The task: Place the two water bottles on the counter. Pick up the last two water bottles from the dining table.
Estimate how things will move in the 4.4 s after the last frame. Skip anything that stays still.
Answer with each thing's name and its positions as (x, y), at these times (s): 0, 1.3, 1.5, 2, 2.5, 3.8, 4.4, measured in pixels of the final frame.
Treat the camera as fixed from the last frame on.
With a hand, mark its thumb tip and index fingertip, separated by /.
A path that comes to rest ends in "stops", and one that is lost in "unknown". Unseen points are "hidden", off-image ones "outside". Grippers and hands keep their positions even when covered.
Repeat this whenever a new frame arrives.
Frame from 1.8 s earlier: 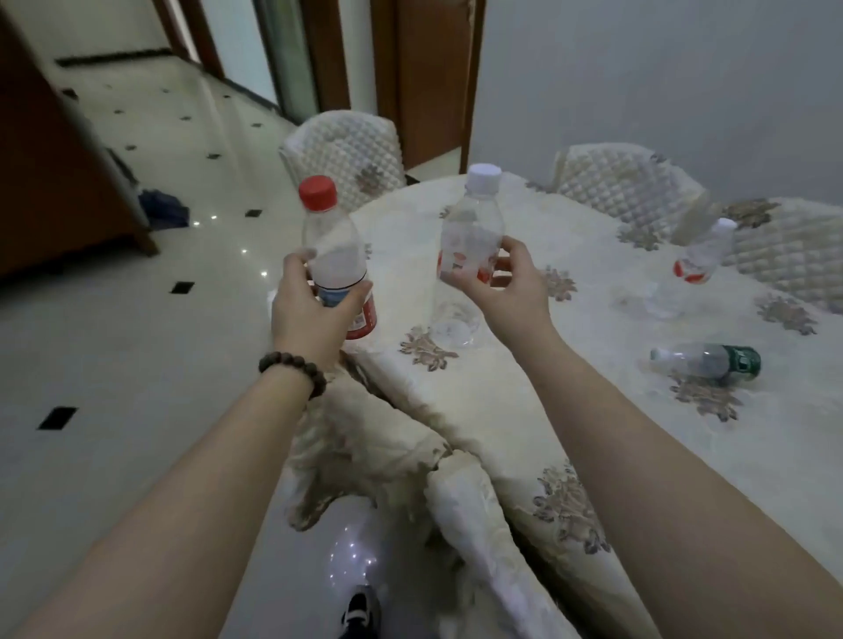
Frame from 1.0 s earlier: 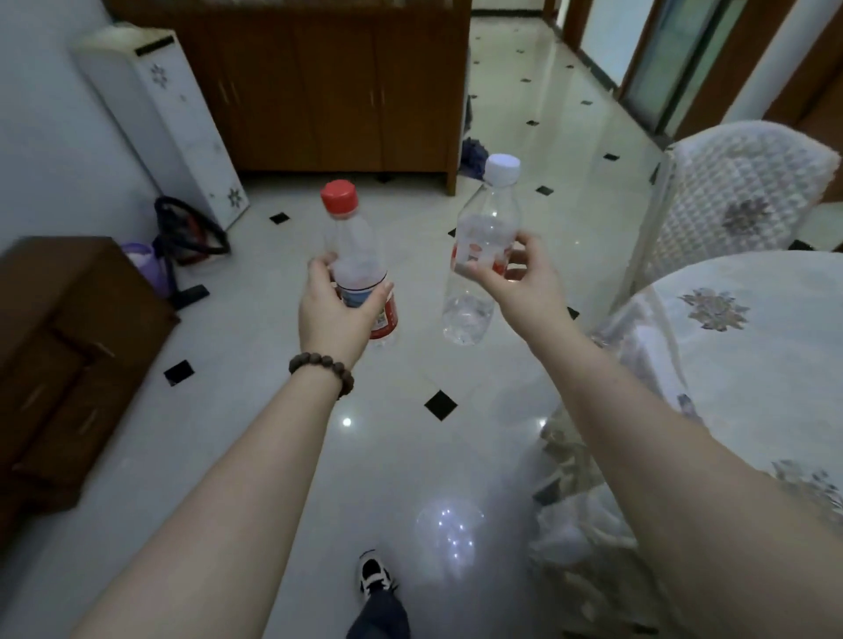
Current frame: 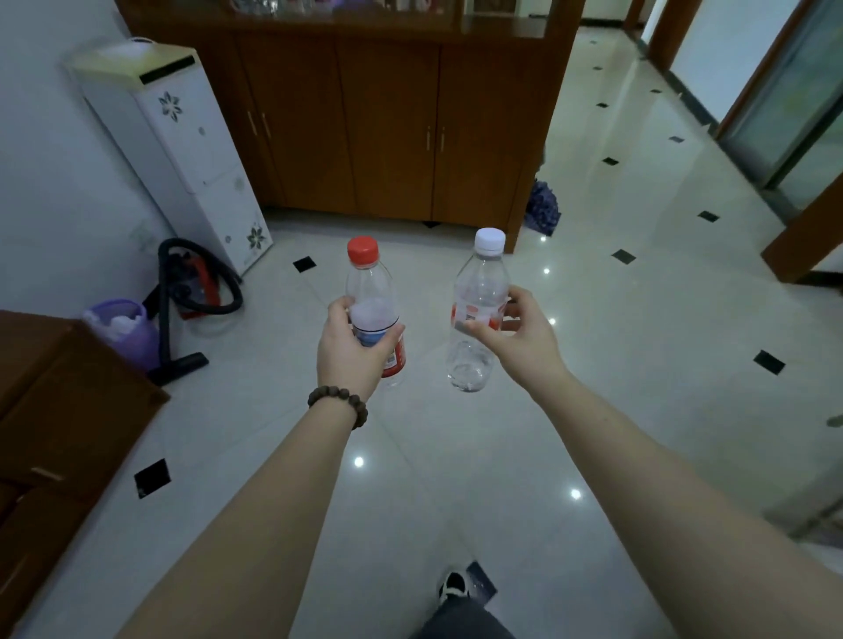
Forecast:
red-capped water bottle: (374, 311) (330, 76) (333, 49) outside outside outside hidden
white-capped bottle with orange label: (478, 311) (367, 65) (366, 40) outside outside outside hidden
left hand: (400, 324)/(361, 299) (345, 98)/(325, 86) (346, 67)/(327, 61) outside outside (376, 11)/(374, 7) (461, 95)/(479, 86)
right hand: (459, 317)/(491, 288) (363, 75)/(376, 68) (363, 50)/(375, 43) outside outside (390, 17)/(405, 12) (467, 104)/(491, 103)

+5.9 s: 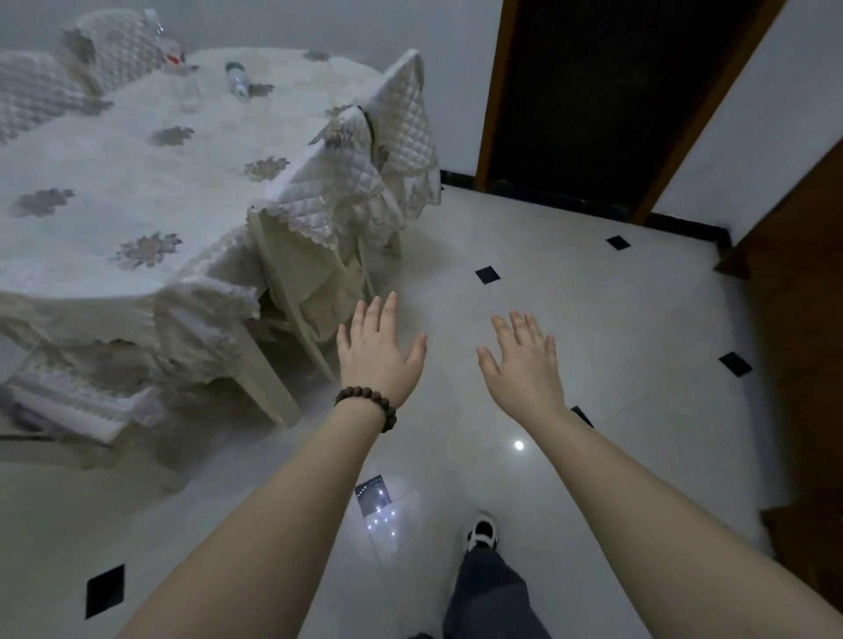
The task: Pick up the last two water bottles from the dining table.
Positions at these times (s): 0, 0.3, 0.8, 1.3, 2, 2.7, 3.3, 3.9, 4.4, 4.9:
green-label water bottle: (238, 82) (238, 82) (238, 82) (238, 82) (238, 82) (238, 82) (238, 82) (238, 82) (237, 80) (171, 34)
left hand: (418, 329)/(388, 291) (465, 231)/(441, 202) (493, 122)/(473, 100) (464, 43)/(447, 25) (413, 10)/(393, 1) (360, 20)/(341, 15) (290, 31)/(274, 30) (275, 60)/(274, 62) (276, 61)/(279, 61) (208, 42)/(207, 50)
right hand: (484, 345)/(498, 313) (513, 240)/(524, 219) (533, 130)/(542, 117) (491, 49)/(495, 41) (431, 14)/(426, 7) (371, 7)/(360, 3) (286, 17)/(269, 15) (243, 59)/(219, 58) (244, 71)/(222, 70) (191, 33)/(164, 26)

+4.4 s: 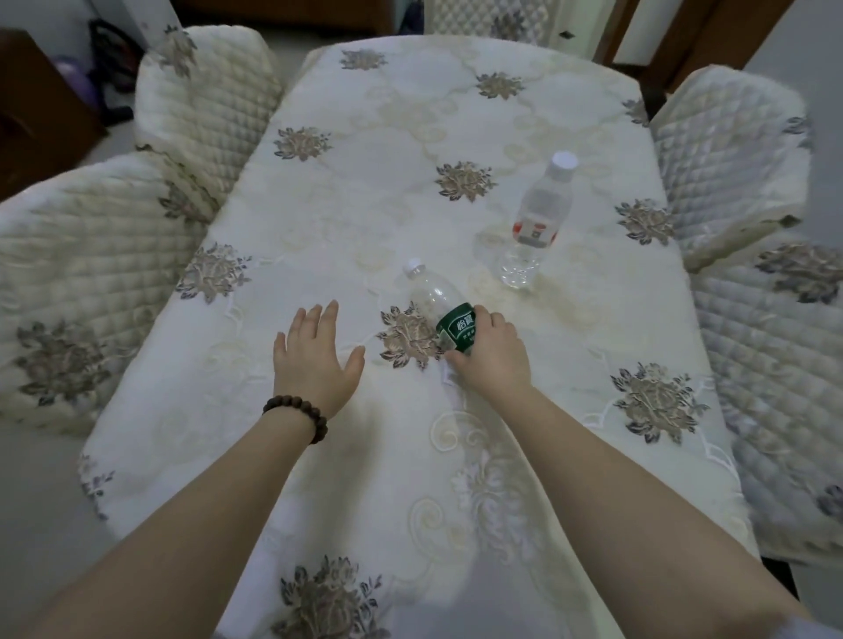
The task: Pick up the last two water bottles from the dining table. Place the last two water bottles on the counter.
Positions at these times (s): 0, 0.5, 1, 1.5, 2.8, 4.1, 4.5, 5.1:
green-label water bottle: (447, 314) (631, 305) (654, 275) (540, 244) outside outside outside outside
white-capped bottle with orange label: (537, 221) (537, 221) (535, 217) (415, 223) outside outside outside outside
left hand: (357, 343)/(329, 301) (505, 285)/(467, 234) (558, 246)/(530, 217) (452, 251)/(415, 220) outside outside outside outside
right hand: (448, 344)/(478, 304) (610, 349)/(668, 314) (630, 317)/(677, 287) (526, 290)/(565, 252) outside outside outside outside

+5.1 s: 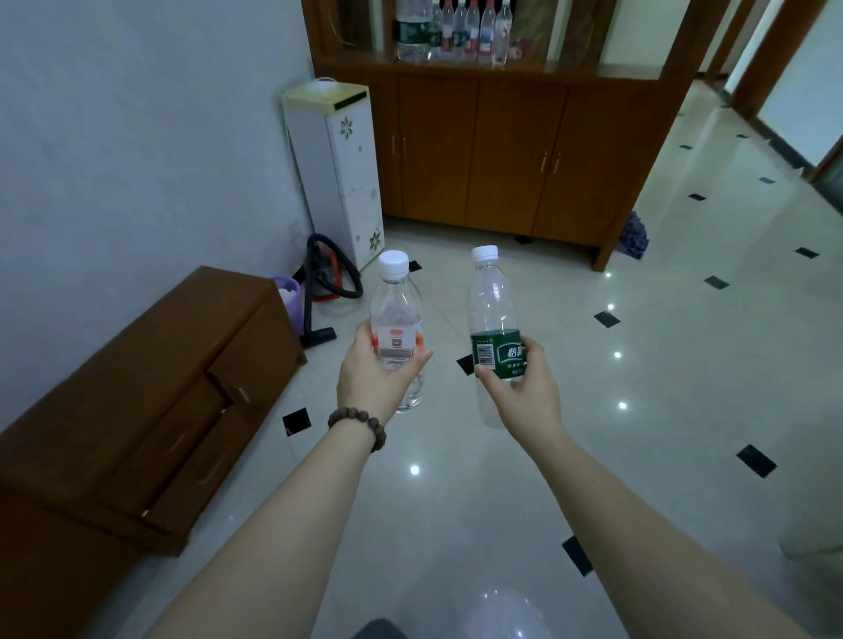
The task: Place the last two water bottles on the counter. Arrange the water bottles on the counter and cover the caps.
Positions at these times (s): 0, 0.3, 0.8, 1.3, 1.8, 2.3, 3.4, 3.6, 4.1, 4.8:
green-label water bottle: (495, 335) (480, 255) (493, 150) (534, 97) (544, 67) (543, 29) (545, 36) stops
white-capped bottle with orange label: (396, 329) (405, 241) (436, 142) (486, 93) (504, 50) (516, 20) (528, 31) stops
left hand: (430, 348)/(394, 326) (429, 254)/(405, 240) (452, 152)/(434, 143) (499, 99)/(482, 94) (515, 57)/(501, 52) (524, 27)/(511, 19) (535, 36)/(521, 36) (532, 35)/(521, 36) (503, 36)/(491, 32) (445, 19)/(435, 5)
right hand: (480, 366)/(507, 336) (467, 275)/(490, 256) (481, 162)/(502, 151) (524, 105)/(542, 98) (536, 75)/(550, 68) (535, 37)/(548, 30) (536, 48)/(551, 37) (542, 41)/(554, 31) (517, 37)/(517, 29) (468, 9)/outside

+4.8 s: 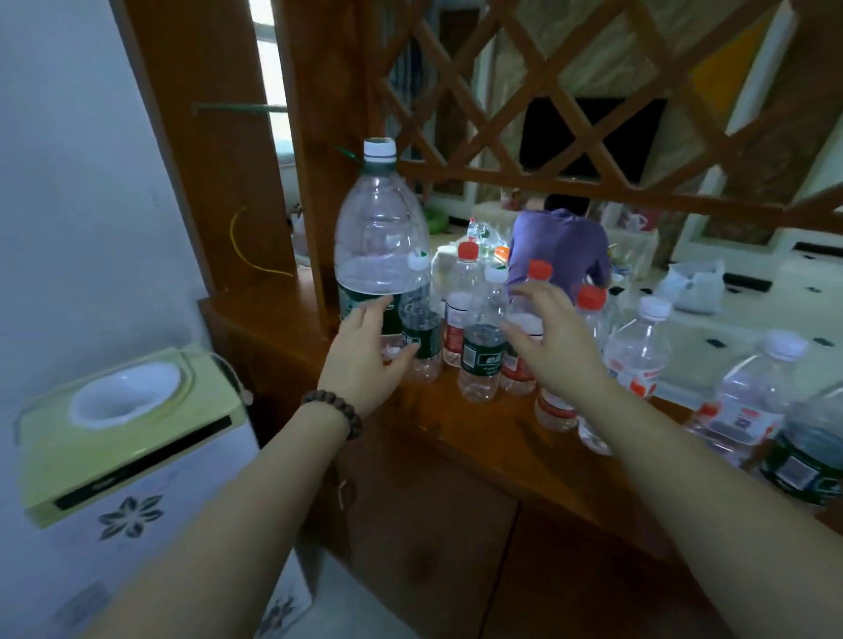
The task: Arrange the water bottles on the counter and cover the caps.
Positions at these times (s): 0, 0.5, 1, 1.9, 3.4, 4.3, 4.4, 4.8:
green-label water bottle: (485, 335) (483, 333) (453, 326) (456, 325) (456, 325) (460, 328) stops
red-capped water bottle: (461, 304) (461, 304) (461, 304) (461, 285) (442, 289) stops
red-capped water bottle: (527, 329) (527, 329) (527, 329) (521, 325) (483, 309) stops
left hand: (415, 341)/(389, 292) (427, 274)/(436, 248) (422, 274)/(435, 249) (466, 259)/(480, 242) (425, 241)/(433, 221) (421, 281)/(437, 258) (421, 281)/(438, 257) (442, 262)/(459, 224)
right hand: (502, 323)/(508, 289) (482, 280)/(484, 258) (454, 273)/(450, 249) (526, 282)/(529, 266) (467, 250)/(467, 230) (459, 285)/(459, 259) (458, 284)/(460, 257) (489, 270)/(495, 231)

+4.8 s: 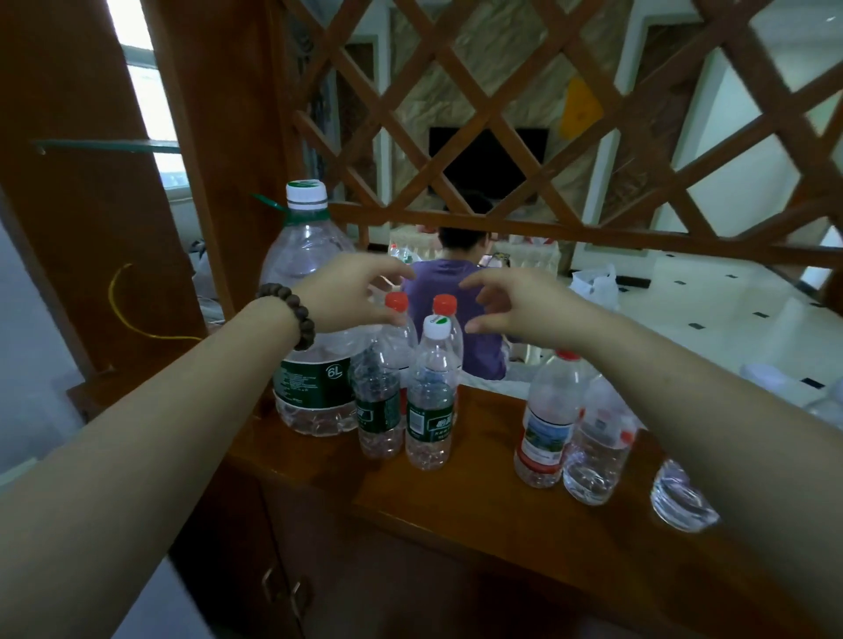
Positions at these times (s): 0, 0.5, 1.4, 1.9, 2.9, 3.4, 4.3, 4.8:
red-capped water bottle: (551, 418) (551, 418) (502, 375) (492, 374) (515, 382) (515, 382) (515, 382) hidden
white-capped bottle with orange label: (606, 430) (606, 430) (616, 417) (564, 377) (579, 373) stops
green-label water bottle: hidden (793, 478) (793, 478) (793, 478) (793, 478) (793, 478) (654, 431) (568, 426)
white-capped bottle with orange label: (711, 461) (711, 461) (711, 461) (711, 461) (711, 461) (711, 461) (545, 407) (488, 414)
left hand: (403, 322)/(414, 276) (587, 366)/(598, 322) (516, 323)/(520, 306) (501, 323)/(507, 309) (628, 316)/(622, 284) (771, 405)/(757, 362) (580, 347)/(569, 317) (512, 370)/(508, 337)
right hand: (461, 329)/(457, 282) (621, 365)/(618, 311) (600, 359)/(603, 332) (557, 326)/(558, 308) (640, 333)/(632, 322) (809, 412)/(823, 341) (684, 368)/(681, 335) (576, 370)/(575, 336)

